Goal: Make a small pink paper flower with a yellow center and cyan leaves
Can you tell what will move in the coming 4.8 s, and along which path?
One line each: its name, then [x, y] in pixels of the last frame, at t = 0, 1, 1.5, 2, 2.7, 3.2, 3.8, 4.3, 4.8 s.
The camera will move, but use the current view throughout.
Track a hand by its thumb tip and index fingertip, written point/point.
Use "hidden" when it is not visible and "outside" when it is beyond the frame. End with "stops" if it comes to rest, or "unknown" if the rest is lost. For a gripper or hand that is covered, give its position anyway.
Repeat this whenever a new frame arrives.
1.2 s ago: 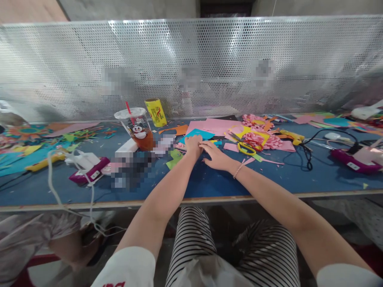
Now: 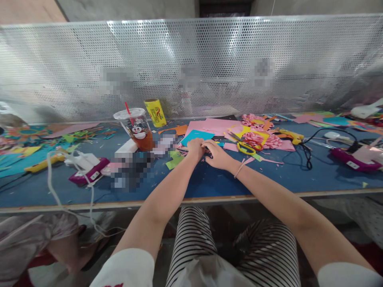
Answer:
cyan paper sheet: [196, 137] [196, 137] [196, 137] [196, 137] [196, 137] [196, 137] [194, 137] [200, 119] [194, 114]
yellow-handled scissors: [242, 145] [242, 145] [242, 145] [242, 145] [242, 145] [242, 145] [242, 145] [243, 141] [239, 133]
left hand: [202, 146]/[202, 148] [204, 146]/[202, 146] [202, 146]/[203, 147] [204, 148]/[204, 147] [204, 147]/[203, 147] [207, 147]/[205, 148] [199, 144]/[194, 144] [192, 124]/[192, 124] [184, 122]/[182, 119]
right hand: [208, 157]/[202, 150] [209, 156]/[201, 144] [210, 157]/[203, 151] [210, 157]/[202, 149] [207, 161]/[196, 143] [206, 159]/[201, 138] [239, 140]/[239, 136] [242, 143]/[243, 141] [234, 132]/[236, 132]

